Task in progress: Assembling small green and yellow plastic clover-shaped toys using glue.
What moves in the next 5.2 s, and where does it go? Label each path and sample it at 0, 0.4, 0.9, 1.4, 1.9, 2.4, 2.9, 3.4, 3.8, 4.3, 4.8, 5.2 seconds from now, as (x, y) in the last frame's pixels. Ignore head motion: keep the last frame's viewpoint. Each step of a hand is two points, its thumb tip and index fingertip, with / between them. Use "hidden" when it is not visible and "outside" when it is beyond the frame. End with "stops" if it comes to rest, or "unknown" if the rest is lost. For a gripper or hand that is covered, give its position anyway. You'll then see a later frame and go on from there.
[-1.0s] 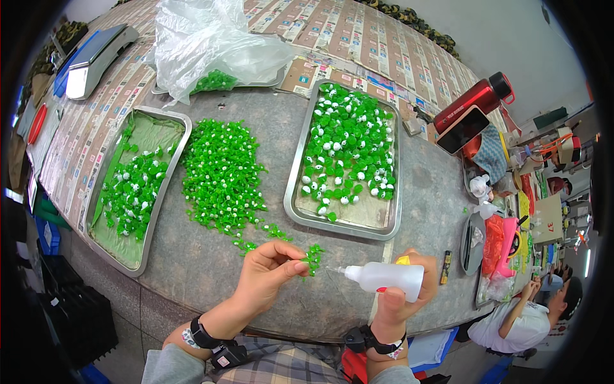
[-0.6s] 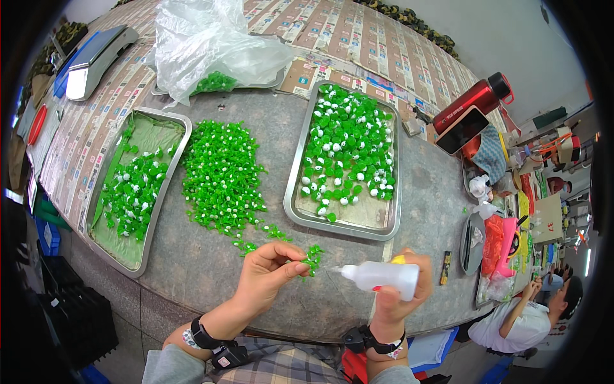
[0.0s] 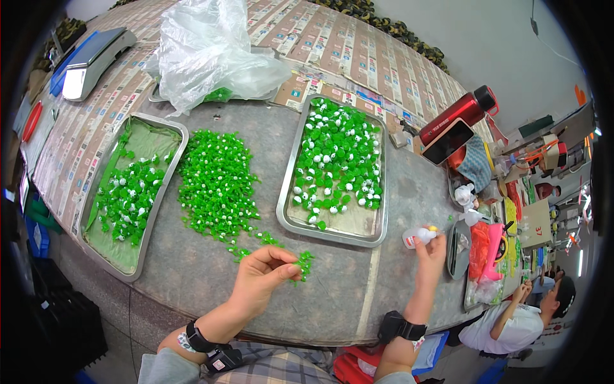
small green plastic stem piece: (298, 263) (300, 262) (308, 274) (305, 274) (302, 264) (302, 266) (302, 270) (198, 218) hidden hidden hidden hidden
white and green plastic bud piece: hidden (343, 209) (317, 269) (313, 273) (310, 265) (311, 266) (308, 270) (203, 219) hidden hidden hidden hidden
small green plastic stem piece: hidden hidden hidden hidden hidden hidden hidden hidden (306, 262) (311, 279) (302, 272) (308, 269)
left hand: (293, 267)/(291, 262) (296, 265)/(294, 260) (300, 275)/(303, 269) (297, 273)/(300, 268) (293, 266)/(291, 263) (294, 268)/(291, 263) (298, 275)/(295, 270) (193, 227)/(201, 224) (198, 220)/(214, 214) (307, 273)/(317, 269) (293, 265)/(297, 260) (299, 266)/(307, 260)
right hand: (419, 239)/(430, 227) (348, 216)/(351, 202) (316, 277)/(316, 263) (317, 279)/(313, 265) (314, 272)/(314, 258) (316, 273)/(317, 259) (313, 272)/(307, 260) (323, 261)/(323, 254) (311, 269)/(315, 261) (319, 282)/(319, 273) (443, 244)/(450, 240) (414, 238)/(423, 227)

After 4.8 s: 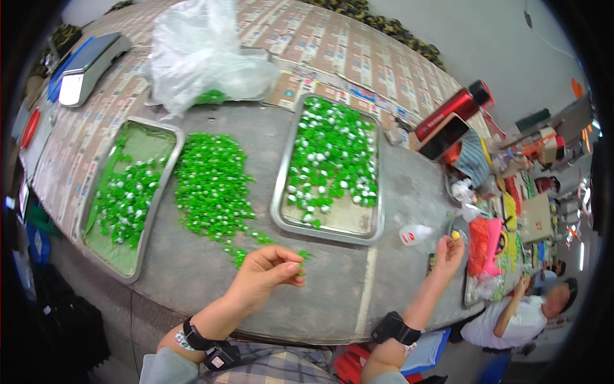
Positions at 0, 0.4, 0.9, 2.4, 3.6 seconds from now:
white plastic glue bottle: (414, 234) (424, 235) (387, 267) (374, 280) (419, 241)
right hand: (445, 243)/(452, 239) (415, 237)/(424, 225) (400, 287)/(411, 250) (366, 295)/(389, 270) (430, 232)/(448, 217)

